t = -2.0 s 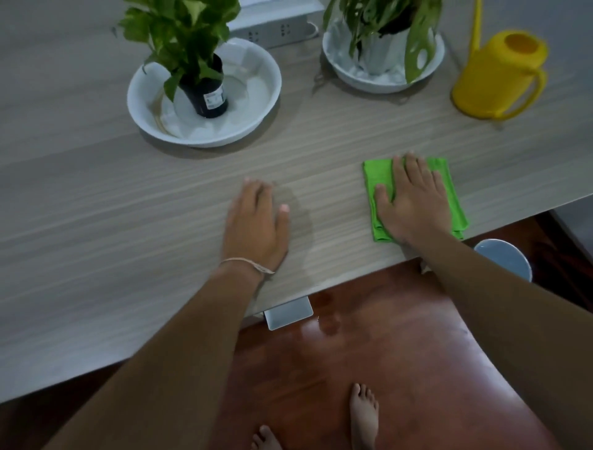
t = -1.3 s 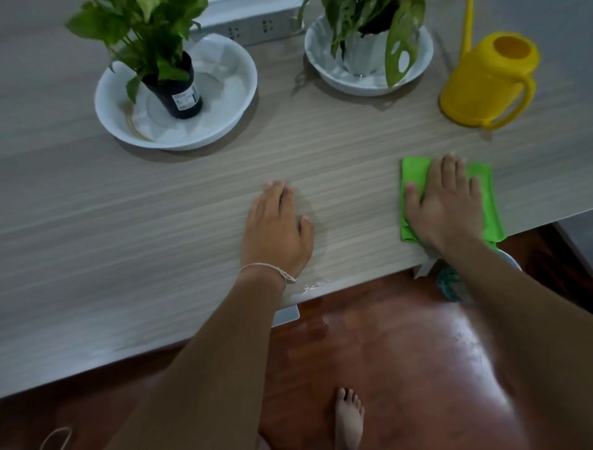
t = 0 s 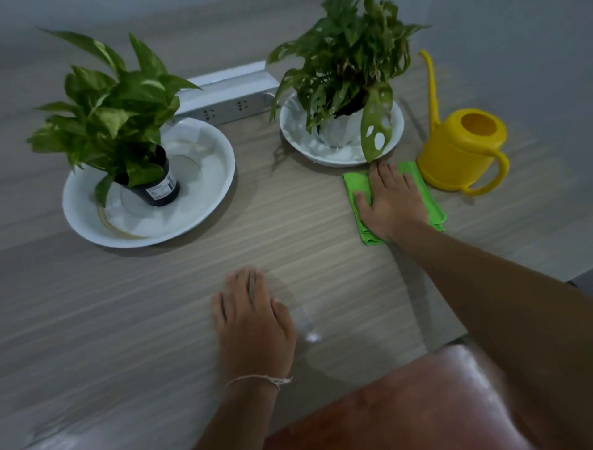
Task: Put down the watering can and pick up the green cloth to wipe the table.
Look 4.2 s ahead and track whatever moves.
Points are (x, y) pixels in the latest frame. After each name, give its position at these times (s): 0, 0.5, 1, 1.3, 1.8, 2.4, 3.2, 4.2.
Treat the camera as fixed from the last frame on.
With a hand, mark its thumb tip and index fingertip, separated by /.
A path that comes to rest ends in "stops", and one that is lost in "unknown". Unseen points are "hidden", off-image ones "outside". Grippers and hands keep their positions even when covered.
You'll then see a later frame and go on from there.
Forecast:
green cloth: (393, 202) (383, 251) (386, 322) (457, 287) (553, 234) (563, 220) (386, 289) (286, 189)
left hand: (270, 302)/(254, 275) (269, 303)/(255, 273) (270, 310)/(257, 285) (358, 304)/(330, 271) (418, 265)/(383, 240) (415, 268)/(385, 244) (267, 257)/(249, 231) (247, 259)/(235, 227)
right hand: (357, 190)/(376, 165) (347, 242)/(372, 214) (347, 314)/(370, 264) (420, 277)/(441, 235) (520, 218)/(535, 191) (528, 204)/(547, 183) (342, 282)/(369, 244) (251, 182)/(270, 155)

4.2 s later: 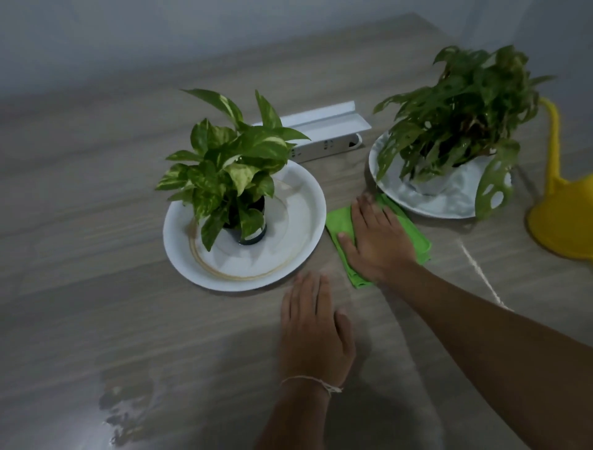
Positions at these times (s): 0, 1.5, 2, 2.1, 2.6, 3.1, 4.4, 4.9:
green cloth: (376, 239) (387, 435) outside outside (138, 422) (135, 283) outside outside
left hand: (337, 315)/(324, 278) (282, 396)/(279, 348) (132, 423)/(143, 372) (110, 423)/(123, 373) (41, 418)/(52, 380) (50, 411)/(55, 373) (24, 435)/(44, 395) (89, 422)/(90, 390)
right hand: (342, 231)/(358, 200) (335, 417)/(372, 360) (237, 438)/(288, 383) (203, 442)/(256, 386) (87, 420)/(138, 355) (92, 283)/(131, 246) outside/(103, 433) outside/(178, 395)

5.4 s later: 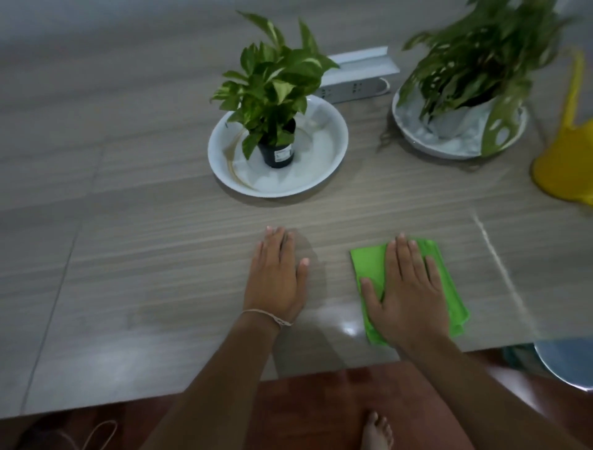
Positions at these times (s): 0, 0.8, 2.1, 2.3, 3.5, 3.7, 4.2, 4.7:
green cloth: (409, 290) (384, 164) (410, 257) (433, 263) (501, 211) (521, 253) outside outside
left hand: (301, 259)/(286, 238) (317, 260)/(300, 234) (345, 276)/(319, 249) (382, 287)/(352, 254) (442, 245)/(406, 217) (440, 247)/(402, 220) stops
right hand: (367, 279)/(399, 245) (357, 149)/(373, 131) (377, 249)/(386, 215) (400, 255)/(408, 219) (468, 201)/(480, 173) (487, 243)/(496, 211) (563, 261)/(578, 228) outside

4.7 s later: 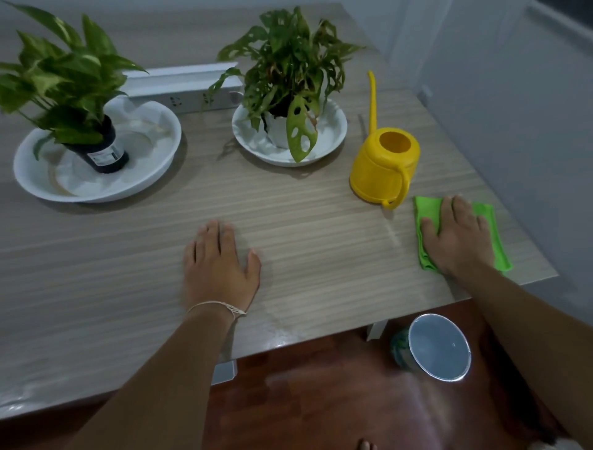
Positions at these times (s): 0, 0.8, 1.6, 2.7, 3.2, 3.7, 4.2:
green cloth: (460, 235) (325, 227) (329, 190) (335, 203) (279, 260) (147, 288) (33, 295)
yellow watering can: (384, 166) (384, 166) (398, 170) (427, 160) (427, 160) (427, 160) hidden
left hand: (249, 252)/(224, 227) (251, 252)/(225, 230) (250, 252)/(225, 228) (250, 250)/(226, 226) (168, 274)/(168, 254) outside outside
right hand: (428, 217)/(452, 200) (288, 216)/(310, 188) (302, 181)/(337, 160) (306, 194)/(343, 175) (243, 249)/(291, 224) (99, 286)/(159, 248) outside/(38, 249)

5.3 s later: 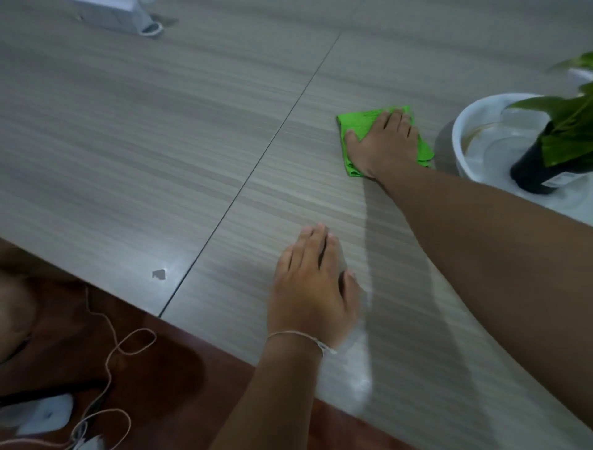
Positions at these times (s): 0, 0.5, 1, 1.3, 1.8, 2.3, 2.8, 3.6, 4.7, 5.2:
green cloth: (382, 142) (379, 159) (380, 240) (382, 265) (383, 282) (471, 317) outside outside (451, 334) (453, 342)
left hand: (345, 272)/(328, 238) (345, 269)/(327, 224) (324, 252)/(305, 221) (315, 251)/(298, 230) (320, 255)/(301, 227) (325, 254)/(306, 235) (333, 263)/(305, 248) outside/(563, 315) (343, 322)/(318, 278) (341, 320)/(318, 275)
right hand: (351, 133)/(393, 113) (348, 151)/(386, 131) (348, 227)/(394, 199) (349, 250)/(398, 220) (348, 266)/(402, 233) (434, 302)/(475, 258) outside outside (394, 314)/(456, 276) (401, 327)/(431, 272)

